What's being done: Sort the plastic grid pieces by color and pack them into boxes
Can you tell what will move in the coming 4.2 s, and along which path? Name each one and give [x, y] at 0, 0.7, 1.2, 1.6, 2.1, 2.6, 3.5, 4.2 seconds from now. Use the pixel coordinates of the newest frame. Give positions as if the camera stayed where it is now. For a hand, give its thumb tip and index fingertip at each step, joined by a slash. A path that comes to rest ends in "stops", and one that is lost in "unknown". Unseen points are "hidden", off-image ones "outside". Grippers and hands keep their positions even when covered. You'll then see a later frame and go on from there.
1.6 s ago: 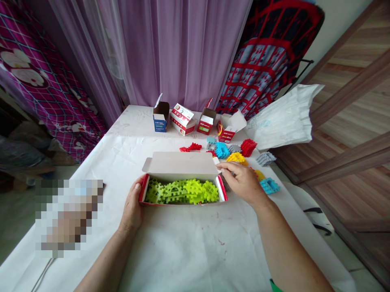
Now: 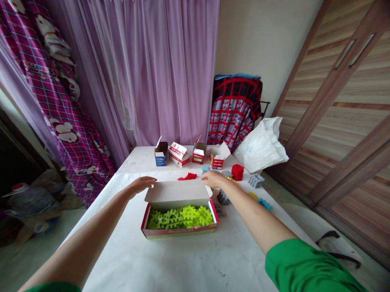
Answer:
left hand: [158, 181]/[156, 181] [155, 188]/[155, 188] [151, 210]/[149, 202] [148, 210]/[148, 201] [148, 205]/[148, 199] [150, 196]/[150, 194] [149, 186]/[152, 186] [147, 211]/[150, 203]
right hand: [203, 181]/[201, 181] [210, 187]/[206, 187] [212, 204]/[208, 200] [212, 206]/[206, 203] [214, 203]/[210, 201] [210, 193]/[211, 192] [215, 192]/[207, 187] [220, 206]/[215, 207]

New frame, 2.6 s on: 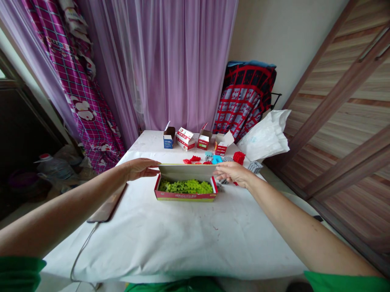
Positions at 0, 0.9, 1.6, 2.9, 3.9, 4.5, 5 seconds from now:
left hand: [162, 165]/[161, 165] [162, 157]/[163, 159] [160, 175]/[161, 171] [158, 186]/[162, 176] [158, 184]/[169, 176] [169, 193]/[175, 173] [172, 192]/[176, 171]
right hand: [213, 167]/[213, 168] [216, 168]/[210, 164] [220, 179]/[215, 180] [211, 191]/[208, 180] [211, 193]/[203, 182] [208, 198]/[207, 176] [205, 187]/[203, 176]

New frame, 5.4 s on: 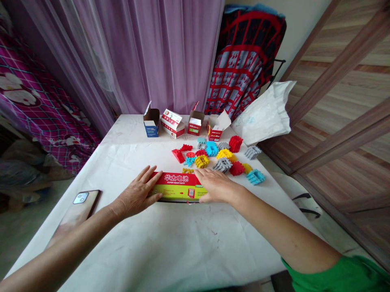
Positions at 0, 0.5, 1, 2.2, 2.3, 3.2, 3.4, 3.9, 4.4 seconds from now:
long red and lime-green cardboard box: [179, 187] [178, 187] [177, 186] [175, 184] [157, 171] [114, 151] [112, 149] [109, 149] [109, 149]
left hand: [160, 193]/[161, 172] [161, 194]/[161, 173] [161, 195]/[161, 172] [152, 196]/[159, 168] [139, 182]/[140, 157] [118, 153]/[107, 144] [129, 147]/[118, 135] [151, 127]/[148, 120] [148, 131]/[146, 133]
right hand: [200, 201]/[191, 174] [202, 194]/[192, 178] [200, 192]/[191, 179] [198, 200]/[196, 181] [206, 196]/[205, 179] [212, 185]/[206, 176] [213, 174]/[208, 165] [218, 175]/[213, 168] [216, 176]/[211, 169]

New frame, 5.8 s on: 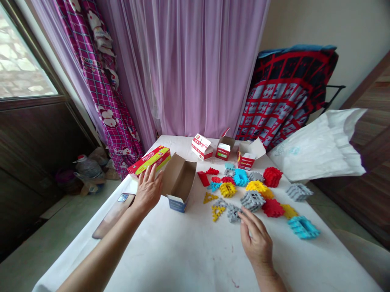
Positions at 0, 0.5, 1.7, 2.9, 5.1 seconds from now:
blue cardboard box: [179, 183] [182, 185] [175, 206] [180, 191] hidden
left hand: [161, 182]/[164, 172] [173, 196]/[187, 190] [179, 216]/[182, 192] [186, 220]/[194, 209] unknown
right hand: [244, 221]/[237, 212] [244, 221]/[238, 212] [197, 201]/[195, 208] [201, 212]/[188, 212] [256, 224]/[248, 219]

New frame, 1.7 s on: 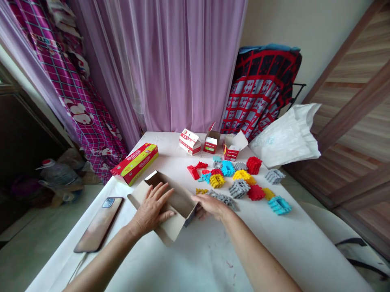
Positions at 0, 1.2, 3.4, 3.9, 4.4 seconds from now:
blue cardboard box: [168, 204] [172, 188] hidden [180, 180] [176, 178]
left hand: [173, 214]/[174, 190] [181, 217]/[188, 205] unknown
right hand: [190, 196]/[188, 204] [196, 207]/[182, 209] [244, 210]/[237, 207] stops

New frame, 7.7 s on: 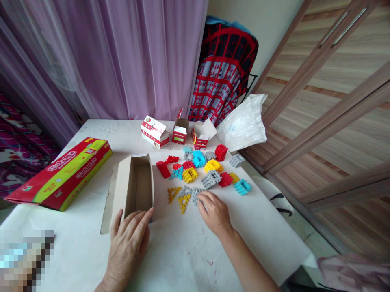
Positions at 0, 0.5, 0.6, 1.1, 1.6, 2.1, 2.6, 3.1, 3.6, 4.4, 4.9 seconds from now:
yellow grid cube: [211, 165] [211, 165] [211, 165] [211, 165] [211, 165] [209, 167] [202, 167] [194, 168] [185, 168] [145, 163] [148, 162]
left hand: [146, 224]/[155, 208] [147, 223]/[155, 209] [146, 223]/[154, 210] [147, 223]/[155, 210] [146, 224]/[156, 209] [147, 225]/[156, 210] [146, 224]/[155, 210] [146, 225]/[154, 210] [145, 225]/[155, 211] [139, 229]/[151, 218] [138, 228]/[151, 217]
right hand: [201, 200]/[196, 197] [211, 208]/[208, 204] [212, 208]/[208, 204] [228, 186]/[225, 184] [209, 165]/[214, 157] [206, 165]/[210, 157] [185, 176]/[190, 165] [184, 178]/[190, 165] [182, 175]/[183, 158] [146, 174]/[137, 154] [150, 171]/[139, 152]

